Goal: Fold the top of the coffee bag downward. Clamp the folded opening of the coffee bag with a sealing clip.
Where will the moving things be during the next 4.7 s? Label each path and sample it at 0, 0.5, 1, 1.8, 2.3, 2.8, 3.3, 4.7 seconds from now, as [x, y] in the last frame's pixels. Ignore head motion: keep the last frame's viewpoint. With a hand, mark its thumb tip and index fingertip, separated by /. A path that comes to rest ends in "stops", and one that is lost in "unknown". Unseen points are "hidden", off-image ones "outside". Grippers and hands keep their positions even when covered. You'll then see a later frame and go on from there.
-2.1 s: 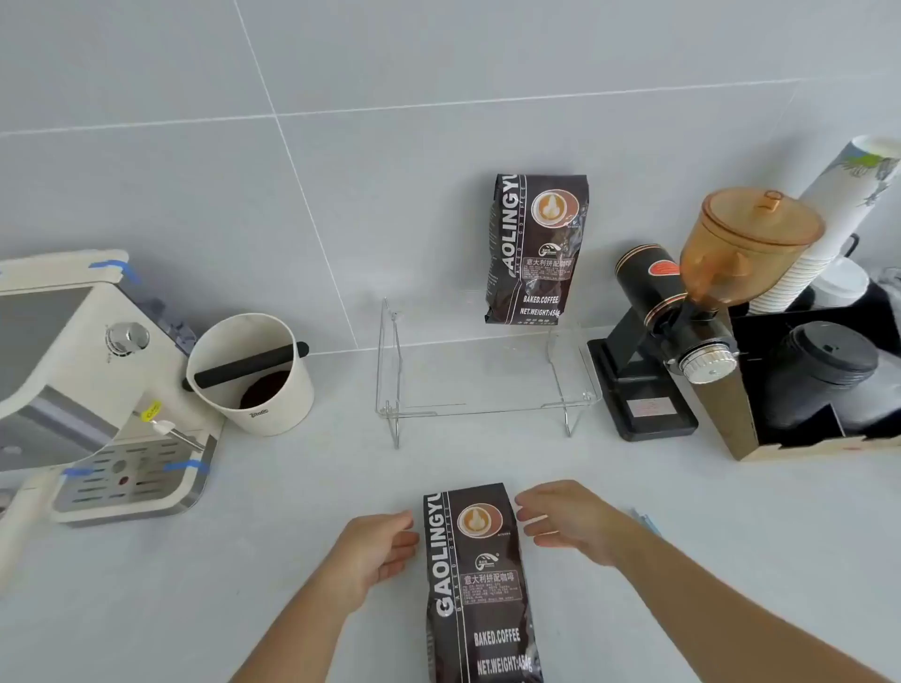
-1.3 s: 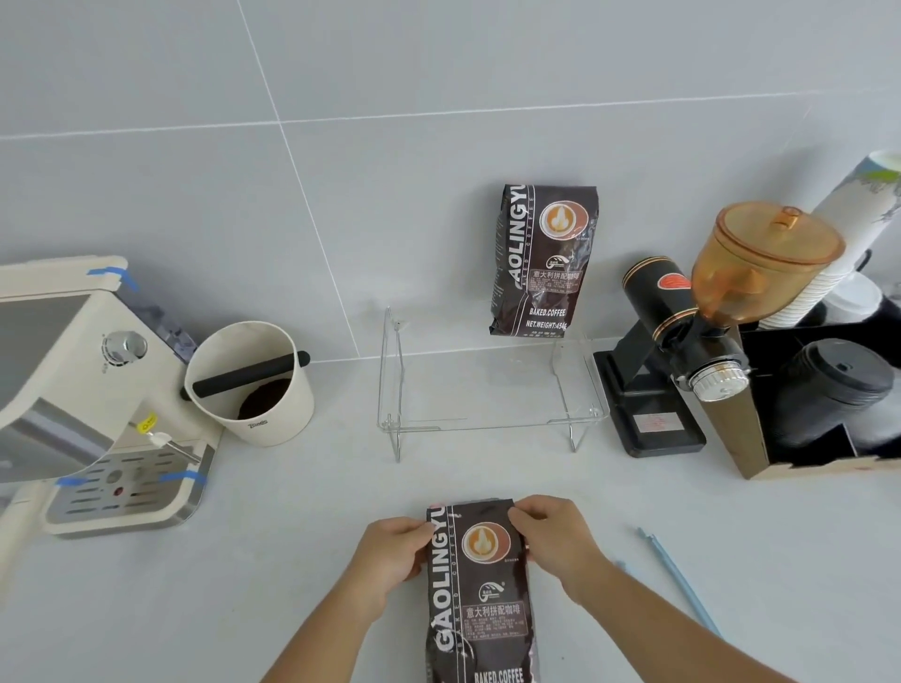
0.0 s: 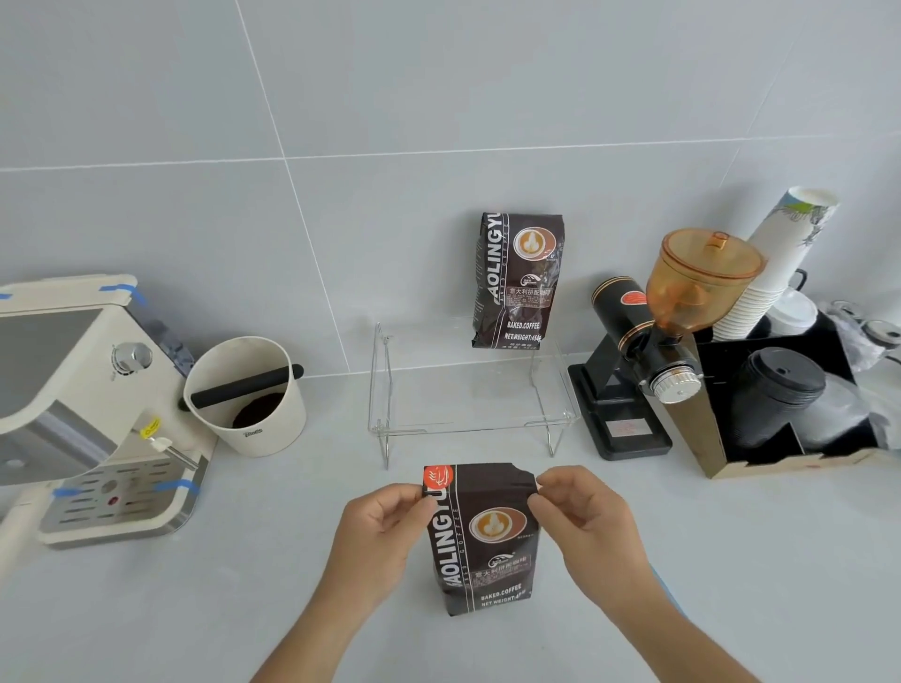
brown coffee bag: [483, 541] [482, 528] [485, 548] [484, 555] [489, 561] stops
light blue sealing clip: [666, 590] [666, 590] [666, 590] [666, 590] [666, 590] [666, 590] [666, 590] [658, 548]
left hand: [430, 505]/[443, 503] [434, 471]/[444, 471] [443, 492]/[452, 484] [467, 530]/[466, 494] [462, 527]/[468, 500] [453, 522]/[461, 518] [454, 523]/[466, 518] [432, 521]/[452, 513]
right hand: [533, 502]/[531, 489] [516, 467]/[508, 435] [495, 482]/[489, 483] [501, 489]/[495, 485] [494, 502]/[495, 516] [527, 519]/[522, 526] [552, 520]/[555, 525] [667, 558]/[665, 570]

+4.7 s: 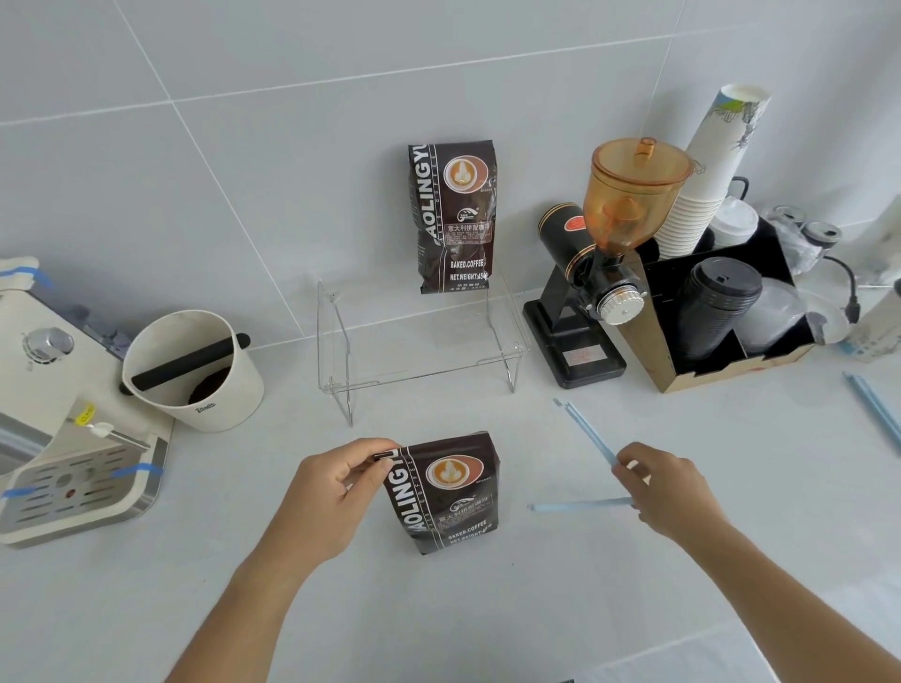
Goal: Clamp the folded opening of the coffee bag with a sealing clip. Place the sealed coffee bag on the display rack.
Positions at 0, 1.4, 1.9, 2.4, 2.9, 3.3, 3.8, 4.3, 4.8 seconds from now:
light blue sealing clip: [602, 458] [443, 449] [434, 440] [424, 435] [418, 443] [424, 451] [424, 450] [434, 450] [434, 436]
left hand: [384, 463]/[401, 453] [381, 448]/[386, 438] [381, 448]/[382, 441] [372, 447]/[373, 431] [379, 463]/[384, 437] [379, 471]/[387, 461] [380, 472]/[388, 459] [414, 523]/[406, 471] [421, 528]/[405, 479]
right hand: [619, 468]/[617, 478] [493, 419]/[477, 424] [490, 453]/[471, 431] [483, 446]/[471, 427] [479, 447]/[464, 436] [485, 449]/[472, 446] [487, 452]/[474, 440] [490, 503]/[475, 453] [489, 505]/[475, 457]

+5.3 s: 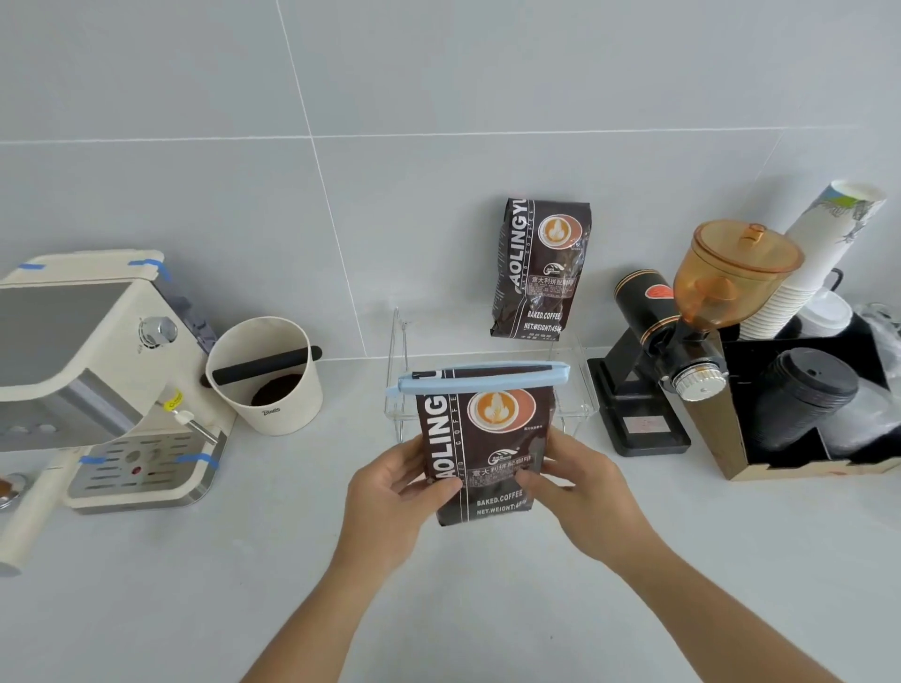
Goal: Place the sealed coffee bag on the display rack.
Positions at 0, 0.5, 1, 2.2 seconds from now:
brown coffee bag: [484, 446] [467, 315] [451, 262] [447, 267]
light blue sealing clip: [481, 379] [464, 235] [448, 189] [441, 204]
left hand: [449, 489]/[439, 444] [433, 355]/[421, 317] [427, 284]/[420, 260] [430, 287]/[425, 259]
right hand: [525, 475]/[516, 424] [504, 345]/[497, 308] [479, 285]/[470, 254] [472, 293]/[464, 271]

